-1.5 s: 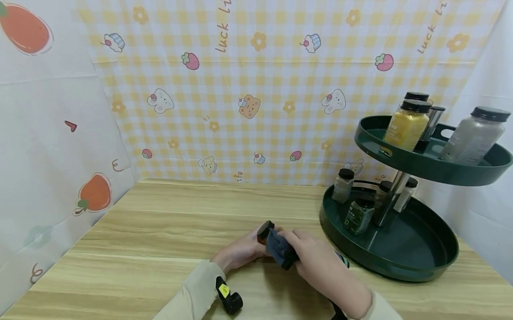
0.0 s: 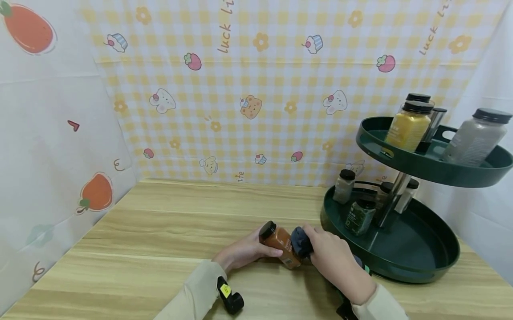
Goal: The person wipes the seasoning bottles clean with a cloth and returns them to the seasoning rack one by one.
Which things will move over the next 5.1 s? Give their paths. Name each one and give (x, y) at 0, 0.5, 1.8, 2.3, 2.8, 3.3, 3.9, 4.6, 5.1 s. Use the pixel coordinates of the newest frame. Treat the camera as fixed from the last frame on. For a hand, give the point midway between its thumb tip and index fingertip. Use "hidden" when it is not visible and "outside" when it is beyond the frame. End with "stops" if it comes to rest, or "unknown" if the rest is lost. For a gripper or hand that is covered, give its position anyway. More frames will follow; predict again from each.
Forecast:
orange spice bottle with black cap: (280, 244) (271, 238) (279, 243) (274, 239) stops
dark gray and green cloth: (301, 244) (284, 243) (300, 243) (294, 244) (291, 246) (292, 248) (289, 246) (298, 247) (292, 248)
right hand: (303, 243) (285, 242) (302, 243) (295, 243) (289, 241) (294, 245) (287, 240) (300, 246) (287, 237)

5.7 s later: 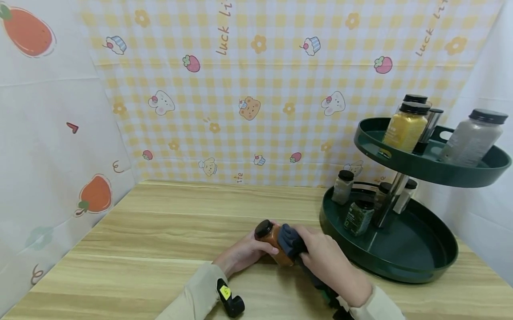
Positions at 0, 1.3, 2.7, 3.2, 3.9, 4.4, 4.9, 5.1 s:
orange spice bottle with black cap: (275, 242) (265, 235) (273, 239) (275, 238) (264, 223) stops
dark gray and green cloth: (293, 246) (283, 247) (289, 247) (302, 250) (295, 257) (298, 256) (291, 258) (290, 259)
left hand: (277, 241) (277, 243) (279, 241) (275, 236) (261, 218) stops
right hand: (292, 242) (281, 241) (290, 244) (300, 241) (293, 233) (296, 231) (291, 234) (291, 234)

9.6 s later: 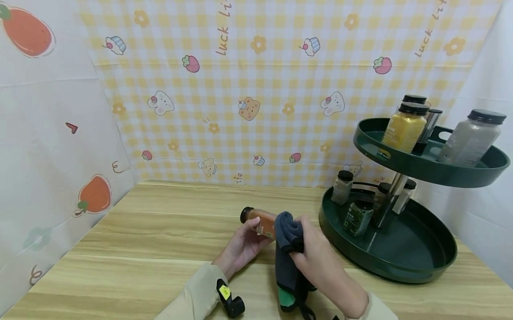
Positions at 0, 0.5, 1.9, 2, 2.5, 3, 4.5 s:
dark gray and green cloth: (289, 260) (298, 255) (290, 260) (293, 258) (292, 258) (294, 257) (282, 272)
right hand: (288, 236) (297, 231) (291, 236) (293, 234) (292, 235) (294, 234) (282, 284)

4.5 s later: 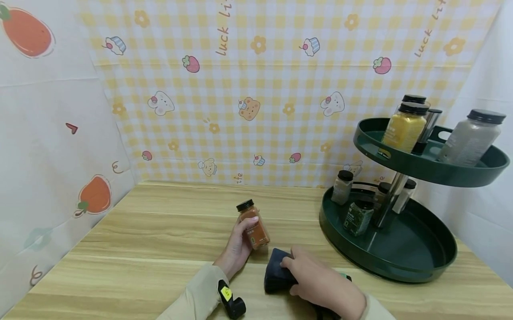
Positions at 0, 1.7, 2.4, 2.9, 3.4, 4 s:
orange spice bottle with black cap: (253, 225) (253, 225) (254, 224) (254, 225) (251, 220) (284, 206)
dark gray and green cloth: (282, 272) (309, 261) stops
left hand: (252, 214) (252, 215) (252, 214) (252, 214) (249, 210) (280, 198)
right hand: (283, 284) (381, 262) (353, 250) (357, 249) unknown

